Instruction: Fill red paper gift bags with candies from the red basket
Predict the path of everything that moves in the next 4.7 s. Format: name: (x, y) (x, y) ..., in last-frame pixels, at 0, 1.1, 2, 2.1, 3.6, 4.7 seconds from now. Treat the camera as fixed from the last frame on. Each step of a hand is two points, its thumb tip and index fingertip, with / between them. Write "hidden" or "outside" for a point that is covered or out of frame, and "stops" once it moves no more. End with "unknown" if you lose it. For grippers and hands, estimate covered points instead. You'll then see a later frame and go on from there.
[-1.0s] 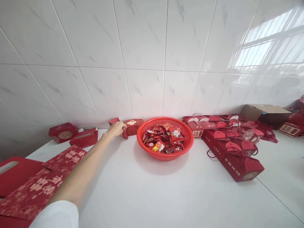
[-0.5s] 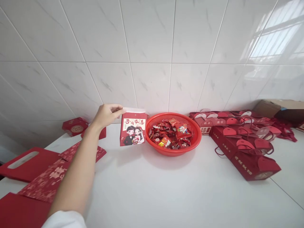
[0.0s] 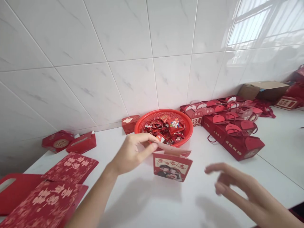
red paper gift bag with cartoon wedding couple: (171, 165) (169, 173) stops
left hand: (156, 142)/(159, 145) (159, 152)/(159, 159) (158, 143)/(156, 137) (161, 146)/(157, 135) (155, 139)/(162, 132) (160, 123)/(161, 122)
right hand: (210, 179)/(201, 165) (172, 146)/(183, 156) (171, 136)/(166, 127) (171, 137)/(166, 128) (172, 135)/(167, 127) (168, 119)/(172, 123)

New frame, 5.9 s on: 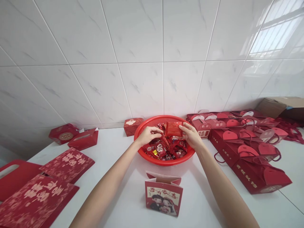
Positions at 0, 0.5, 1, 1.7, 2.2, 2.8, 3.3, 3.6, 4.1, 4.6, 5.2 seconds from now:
bunch of red candy packets: (174, 129) (168, 131) (171, 135) (176, 130) (174, 132) (176, 132) (176, 131) (176, 132) (177, 131) (181, 128) (181, 129)
left hand: (162, 136)/(163, 134) (162, 129)/(163, 134) (163, 135)/(165, 131) (163, 141)/(165, 127) (170, 139)/(172, 127) (154, 152)/(155, 150) (155, 161)/(162, 147) (155, 158)/(165, 144) (159, 152)/(167, 143) (161, 135)/(163, 129) (165, 141)/(165, 136)
right hand: (178, 125)/(178, 126) (173, 140)/(169, 136) (171, 131)/(171, 130) (174, 133)/(174, 127) (173, 135)/(172, 130) (175, 132)/(175, 130) (174, 133)/(176, 131) (174, 133)/(175, 130) (175, 132)/(176, 130) (179, 128)/(180, 126) (179, 128)/(180, 127)

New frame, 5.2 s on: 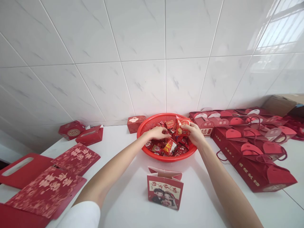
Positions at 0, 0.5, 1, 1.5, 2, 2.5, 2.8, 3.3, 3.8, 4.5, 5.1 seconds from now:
left hand: (167, 138)/(167, 134) (166, 128)/(167, 120) (166, 127)/(168, 120) (168, 131)/(172, 123) (169, 131)/(172, 125) (171, 129)/(170, 123) (171, 128)/(170, 122) (170, 127)/(171, 123) (155, 140)/(160, 139) (162, 140)/(162, 133) (166, 138)/(167, 134)

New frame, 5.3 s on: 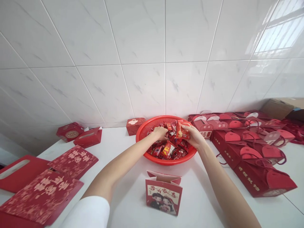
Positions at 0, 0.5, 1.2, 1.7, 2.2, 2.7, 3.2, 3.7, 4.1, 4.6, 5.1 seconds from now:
bunch of red candy packets: (182, 130) (183, 130) (182, 132) (180, 133) (180, 132) (180, 132) (182, 132) (181, 134) (176, 138) (175, 140) (173, 142)
small shiny red and gold candy: hidden (167, 127) (164, 132) (166, 132) (162, 132) (162, 131) (161, 133) (162, 133) (163, 135) (163, 137) (163, 138)
left hand: (168, 140)/(166, 136) (167, 130)/(167, 128) (166, 137)/(164, 130) (173, 145)/(165, 142) (164, 137)/(160, 125) (161, 134)/(162, 129) (159, 133)/(160, 131) stops
right hand: (180, 126)/(180, 124) (180, 125)/(179, 124) (184, 125)/(180, 125) (182, 126)/(177, 126) (182, 125)/(177, 124) (181, 126)/(177, 125) (182, 126)/(180, 124) (176, 127)/(175, 126) (171, 133)/(170, 130) (168, 135)/(169, 130) (168, 137)/(168, 133)

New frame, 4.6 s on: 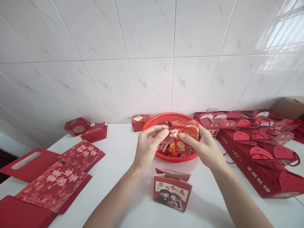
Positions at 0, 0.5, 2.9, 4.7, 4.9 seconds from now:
red paper gift bag with cartoon wedding couple: (172, 191) (172, 191) (172, 173) (173, 177) (173, 178)
bunch of red candy packets: (185, 137) (184, 139) (193, 130) hidden hidden
left hand: (170, 129)/(169, 128) (170, 131)/(168, 129) (164, 169)/(174, 161) (164, 178)/(175, 158) (165, 179)/(178, 162)
right hand: (179, 132)/(178, 127) (179, 133)/(178, 130) (188, 123)/(187, 123) (175, 159)/(171, 158) (179, 153)/(175, 153)

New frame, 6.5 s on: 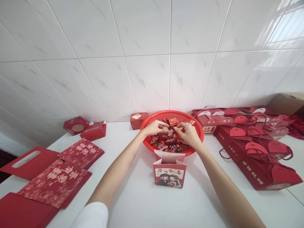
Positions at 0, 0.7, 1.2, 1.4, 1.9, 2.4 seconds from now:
small gold-wrapped candy: (177, 129) (172, 141) hidden hidden hidden hidden
left hand: (167, 132)/(169, 129) (164, 159)/(167, 159) (162, 166)/(168, 154) (162, 168)/(169, 152) (158, 156)/(162, 161) (160, 156)/(166, 154)
right hand: (176, 129)/(176, 130) (174, 148)/(173, 145) (173, 152)/(172, 152) (177, 158)/(174, 144) (180, 155)/(188, 161) (182, 157)/(186, 160)

